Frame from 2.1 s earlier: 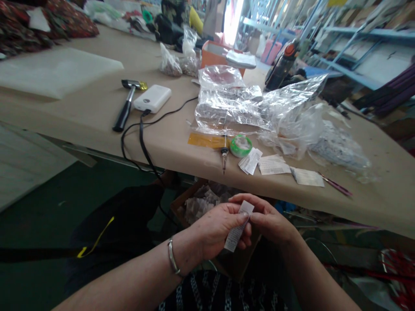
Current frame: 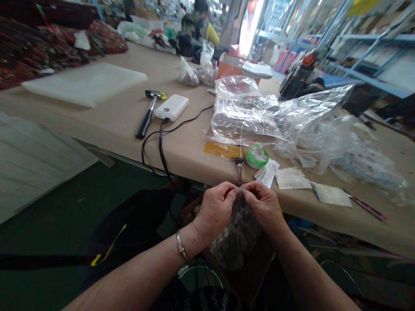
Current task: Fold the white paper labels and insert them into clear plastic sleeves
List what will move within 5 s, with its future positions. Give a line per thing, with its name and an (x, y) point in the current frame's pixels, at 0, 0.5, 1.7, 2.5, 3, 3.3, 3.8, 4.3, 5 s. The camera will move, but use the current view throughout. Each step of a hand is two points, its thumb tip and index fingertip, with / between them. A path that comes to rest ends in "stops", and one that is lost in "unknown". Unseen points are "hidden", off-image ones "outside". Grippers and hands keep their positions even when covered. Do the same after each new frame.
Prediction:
white paper label bundle: hidden hidden (272, 178) (255, 218) (258, 217) (255, 222) (254, 225) (254, 215) (252, 226)
left hand: (238, 190)/(241, 196) (237, 188)/(240, 194) (252, 206)/(256, 213) (264, 206)/(266, 210) (269, 211)/(269, 213) (266, 211)/(269, 213) (265, 212)/(267, 216) (262, 212)/(262, 214) (259, 211)/(263, 215)
right hand: (243, 192)/(242, 194) (243, 190)/(242, 192) (274, 198)/(269, 195) (290, 199)/(286, 194) (261, 237)/(253, 236) (291, 220)/(297, 202) (332, 214)/(327, 208) (255, 239)/(246, 238) (261, 236)/(259, 224)

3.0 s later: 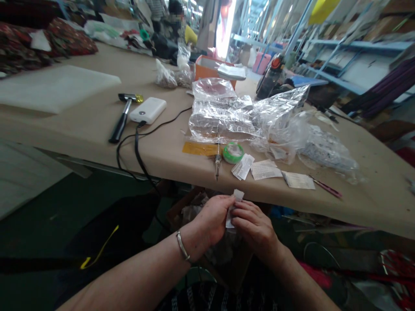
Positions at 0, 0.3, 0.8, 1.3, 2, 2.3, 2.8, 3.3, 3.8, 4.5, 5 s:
white paper label bundle: (234, 207) (232, 212) (232, 215) (230, 206) (228, 216) (234, 226) (229, 230) (223, 224) (217, 214) (216, 185) (217, 183)
left hand: (243, 201)/(243, 203) (241, 201)/(244, 203) (241, 202)/(243, 205) (237, 203)/(237, 204) (235, 202)/(238, 205) (243, 210)/(248, 216) (245, 218)/(244, 226) (237, 210)/(236, 217) (227, 203)/(227, 215) (215, 185)/(219, 190) (214, 182)/(219, 189)
right hand: (237, 225)/(230, 225) (263, 206)/(266, 189) (298, 197)/(295, 192) (231, 227)/(223, 227) (237, 224)/(234, 213) (240, 216)/(231, 204) (236, 220)/(227, 206) (232, 209)/(230, 194) (223, 198)/(225, 202) (220, 186)/(219, 188) (221, 185)/(220, 187)

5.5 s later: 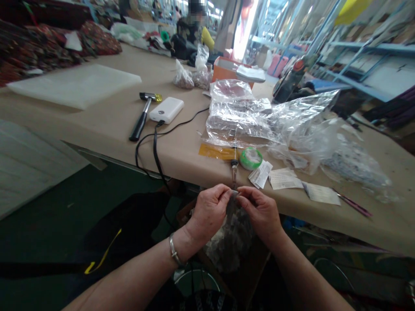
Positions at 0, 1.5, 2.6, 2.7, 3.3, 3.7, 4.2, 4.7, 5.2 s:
white paper label bundle: hidden (250, 216) (251, 221) (252, 221) (251, 216) (247, 215) (249, 227) (247, 236) (250, 246)
left hand: (231, 192)/(235, 199) (258, 207)/(259, 208) (259, 208)/(261, 211) (258, 209)/(261, 211) (259, 212)/(260, 212) (254, 211)/(253, 211) (255, 212)/(261, 217) (261, 227)/(263, 233) (269, 238)/(265, 244)
right hand: (240, 197)/(237, 194) (281, 198)/(277, 193) (311, 211)/(317, 197) (315, 212)/(314, 201) (255, 237)/(248, 236) (252, 234)/(245, 236) (263, 218)/(263, 213) (253, 221)/(253, 218) (262, 238)/(255, 228)

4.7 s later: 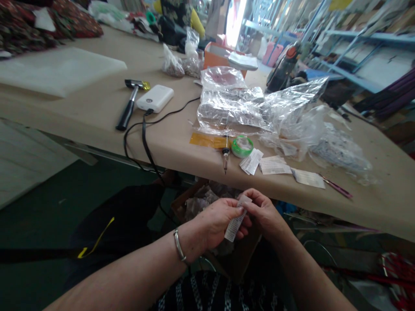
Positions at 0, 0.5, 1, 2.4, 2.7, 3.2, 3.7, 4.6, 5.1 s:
white paper label bundle: (237, 219) (239, 226) (231, 215) (224, 181) (225, 176) (224, 175) (220, 184) hidden hidden
white paper label bundle: hidden hidden hidden hidden hidden hidden hidden (254, 164) (250, 192)
left hand: (250, 209)/(252, 215) (256, 218)/(253, 224) (243, 205)/(243, 212) (223, 181)/(227, 185) (222, 177)/(225, 183) (222, 174)/(224, 181) (217, 180)/(221, 185) (228, 197)/(232, 203) (252, 188)/(256, 190)
right hand: (243, 205)/(243, 203) (250, 218)/(244, 210) (240, 202)/(236, 189) (228, 181)/(228, 184) (228, 178)/(227, 182) (229, 175)/(227, 179) (240, 173)/(235, 170) (256, 180)/(251, 173) (251, 207)/(246, 205)

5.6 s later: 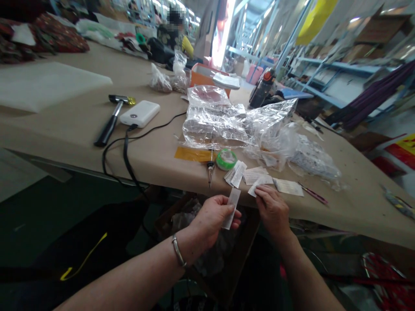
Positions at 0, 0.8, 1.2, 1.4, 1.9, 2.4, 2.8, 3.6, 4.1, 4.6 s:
white paper label bundle: (231, 209) (231, 216) (229, 218) (228, 219) (224, 213) (223, 216) (226, 227) (222, 245) (219, 239) (217, 255)
left hand: (237, 208)/(236, 206) (238, 207)/(240, 209) (235, 208)/(237, 213) (234, 209)/(236, 213) (232, 211)/(232, 211) (231, 209)/(231, 211) (232, 213)/(237, 219) (236, 233)/(238, 240) (233, 228)/(232, 236) (232, 241)/(231, 249)
right hand: (256, 195)/(253, 190) (241, 225)/(235, 216) (282, 204)/(284, 194) (289, 204)/(287, 201) (226, 232)/(221, 233) (227, 234)/(222, 228) (232, 212)/(232, 208) (230, 237)/(218, 220) (226, 228)/(222, 208) (224, 239)/(220, 219)

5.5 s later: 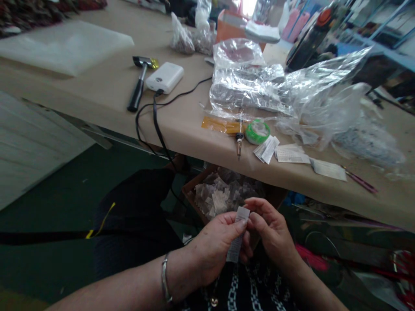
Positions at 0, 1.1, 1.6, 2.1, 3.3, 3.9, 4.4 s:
white paper label bundle: (237, 234) (236, 164) (236, 163) (237, 159) hidden hidden hidden
white paper label bundle: hidden hidden hidden hidden (262, 178) (252, 188) (260, 188)
left hand: (251, 219)/(253, 232) (235, 162)/(237, 169) (235, 161)/(237, 168) (234, 158)/(236, 166) (268, 171)/(269, 176) (263, 179)/(265, 183) (269, 184)/(269, 185)
right hand: (249, 215)/(246, 204) (239, 165)/(240, 169) (240, 163)/(240, 166) (240, 160)/(239, 164) (263, 192)/(257, 191) (286, 171)/(282, 166) (264, 204)/(256, 202)

